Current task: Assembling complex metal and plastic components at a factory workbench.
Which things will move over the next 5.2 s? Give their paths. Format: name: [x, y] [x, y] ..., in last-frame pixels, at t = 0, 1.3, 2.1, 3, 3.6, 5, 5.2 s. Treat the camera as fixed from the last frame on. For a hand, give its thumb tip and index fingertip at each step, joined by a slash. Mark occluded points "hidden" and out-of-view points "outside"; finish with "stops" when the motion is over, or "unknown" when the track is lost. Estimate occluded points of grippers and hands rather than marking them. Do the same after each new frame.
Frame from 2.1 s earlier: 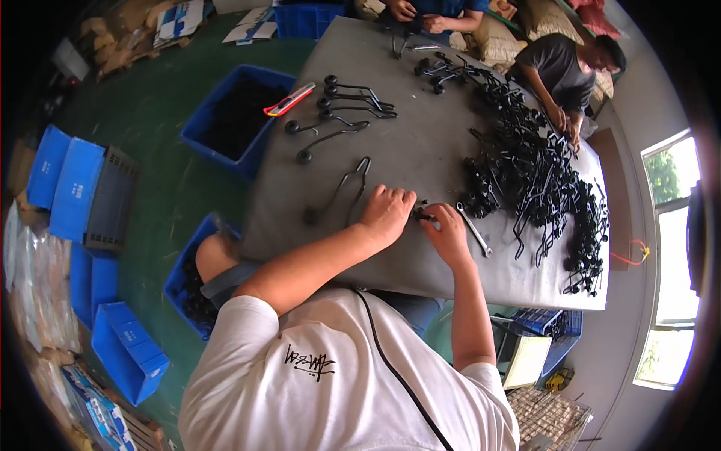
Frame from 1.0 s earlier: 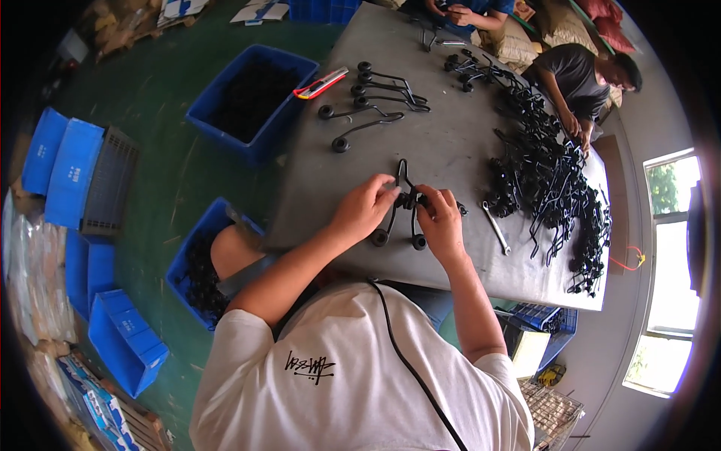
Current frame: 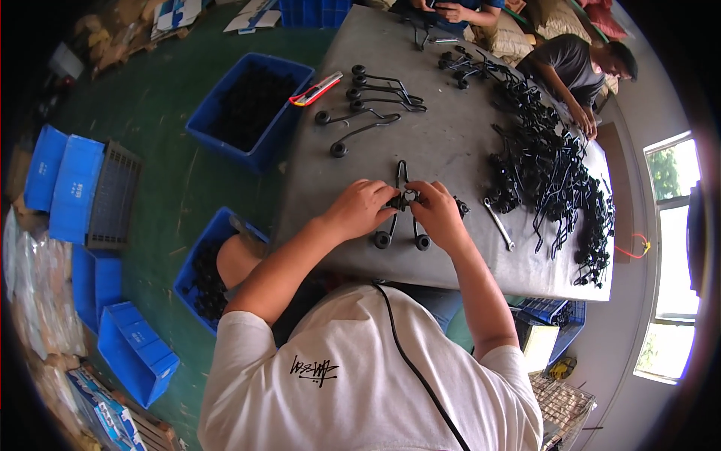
small black clamp plate: [462, 207] [462, 207] [462, 207] [462, 207] [462, 207] [440, 222] [440, 221]
left hand: [393, 211]/[398, 193] [395, 213]/[403, 187] [391, 211]/[397, 186] [393, 212]/[401, 186] [392, 215]/[400, 191] [391, 195]/[378, 194] [393, 198]/[380, 198]
right hand: [416, 204]/[410, 186] [409, 203]/[410, 184] [453, 197]/[447, 195] [411, 203]/[412, 195] [413, 203]/[422, 191] [425, 221]/[427, 213] [426, 224]/[433, 212]

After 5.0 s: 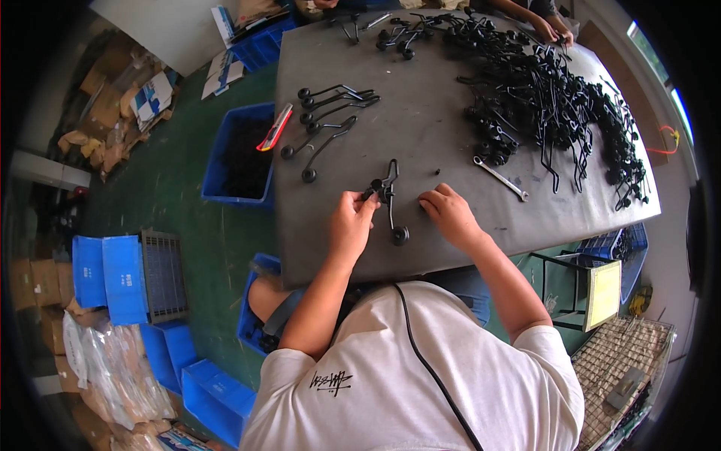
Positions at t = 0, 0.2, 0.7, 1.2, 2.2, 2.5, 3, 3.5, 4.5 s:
small black clamp plate: [426, 204] [426, 203] [390, 200] [385, 197] [387, 200] hidden hidden hidden hidden
small black nut: [437, 173] [437, 173] [437, 173] [439, 173] [415, 208] [395, 202] [397, 203] [401, 201] [408, 200]
left hand: [376, 195]/[367, 198] [378, 197]/[370, 201] [378, 198]/[372, 203] [371, 197]/[370, 203] [373, 198]/[370, 203] [376, 200]/[371, 204] [380, 203]/[373, 206] [379, 202]/[371, 204] [389, 202]/[374, 196]
right hand: [422, 206]/[422, 197] [424, 209]/[427, 194] [396, 209]/[394, 190] [439, 177]/[444, 165] [419, 211]/[414, 200] [400, 206]/[400, 197] [400, 205]/[405, 201] [403, 199]/[409, 205] [452, 181]/[454, 183]

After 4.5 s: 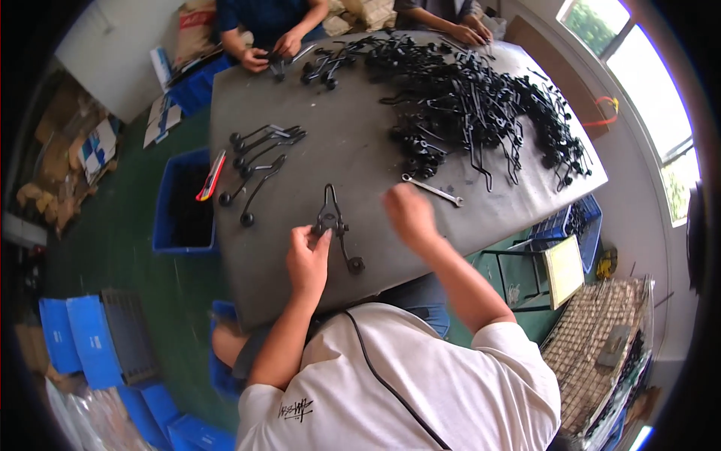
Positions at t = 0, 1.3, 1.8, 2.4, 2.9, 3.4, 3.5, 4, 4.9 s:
black wire frame with two round ends: [332, 227] [333, 225] [330, 225] [204, 370] hidden hidden hidden hidden hidden
black wire frame with two round ends: [254, 184] [254, 184] [254, 184] [261, 182] [290, 233] [295, 227] [297, 225] [256, 226] [259, 230]
silver wrench: [433, 191] [374, 212] [339, 184] [353, 180] stops
black clamp with bolt: [329, 224] [329, 221] [325, 220] [203, 367] hidden hidden hidden hidden hidden
black clamp with bolt: hidden hidden hidden hidden hidden [425, 171] [428, 170] [380, 217] [347, 232]
left hand: [327, 233]/[312, 230] [330, 245]/[313, 224] [324, 244]/[307, 224] [212, 376]/[201, 378] [184, 312]/[174, 308] [310, 241]/[286, 217] [309, 240]/[285, 214] [292, 240]/[273, 212] [342, 239]/[342, 216]
right hand: [386, 201]/[389, 203] [363, 212]/[365, 209] [341, 181]/[348, 190] [273, 192]/[265, 179] [375, 179]/[377, 165] [419, 178]/[434, 168] [418, 172]/[437, 164] [387, 234]/[386, 217] [359, 230]/[361, 225]

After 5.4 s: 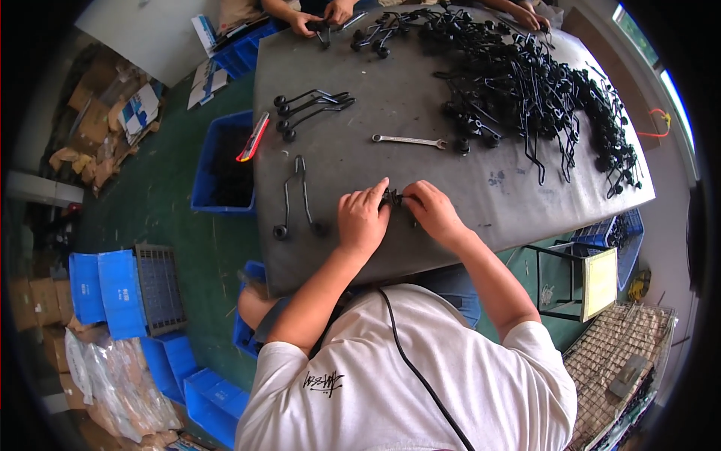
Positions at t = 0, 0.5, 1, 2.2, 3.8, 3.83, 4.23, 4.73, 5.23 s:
black wire frame with two round ends: [297, 195] [297, 195] [303, 195] [343, 208] [338, 209] [339, 209] [348, 208] stops
black clamp with bolt: [391, 198] [382, 200] [378, 201] [342, 204] [334, 203] [334, 202] [340, 201] stops
left hand: [384, 205]/[385, 181] [380, 208]/[378, 180] [304, 213]/[288, 198] [341, 218]/[328, 192] [339, 217]/[331, 194] [338, 219]/[330, 194] [344, 219]/[339, 192] stops
right hand: [405, 204]/[406, 193] [413, 199]/[414, 176] [390, 205]/[380, 184] [358, 204]/[345, 187] [347, 202]/[342, 183] [345, 204]/[340, 184] [421, 192]/[425, 175] [417, 195]/[418, 182] [404, 194]/[407, 178]

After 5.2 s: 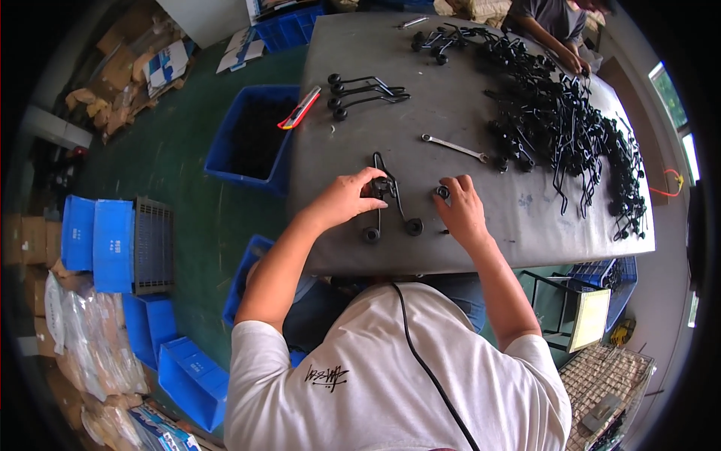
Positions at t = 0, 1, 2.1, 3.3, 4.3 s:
small black clamp plate: [443, 193] [465, 191] [465, 191] [462, 192] [404, 190]
small black clamp bracket: [440, 192] [411, 190] [390, 180] [395, 186] hidden
left hand: [383, 207]/[383, 179] [379, 206]/[381, 179] [384, 203]/[384, 176] [386, 195]/[367, 189] [386, 190]/[379, 194]
right hand: [439, 196]/[444, 181] [413, 189]/[407, 179] [384, 186]/[392, 174] [461, 193]/[469, 180] [406, 195]/[408, 180]

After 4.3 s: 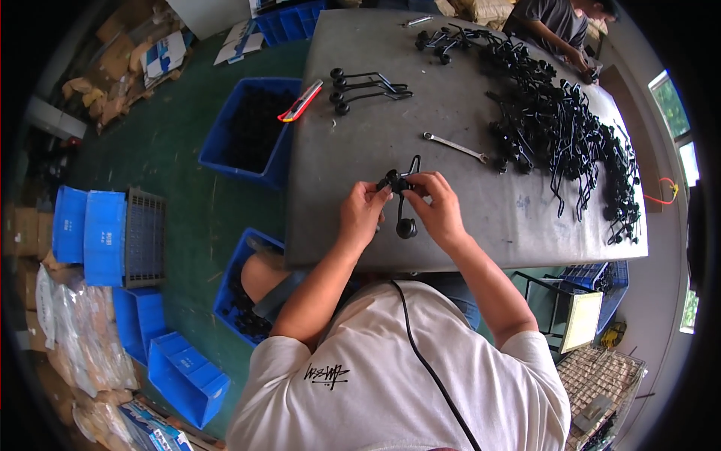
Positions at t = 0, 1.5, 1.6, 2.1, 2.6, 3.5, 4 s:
black wire frame with two round ends: [400, 193] [402, 197] [402, 197] [405, 199] [410, 198] [407, 196] [391, 181]
small black clamp plate: [409, 187] [406, 192] hidden hidden hidden hidden [396, 179]
small black nut: hidden [431, 213] [432, 209] [414, 195] [417, 194] [418, 194] [404, 179]
right hand: [409, 193]/[413, 178] [432, 213]/[432, 208] [434, 213]/[435, 209] [417, 201]/[420, 191] [423, 193]/[427, 193] [418, 185]/[423, 198] [457, 157]/[454, 146]

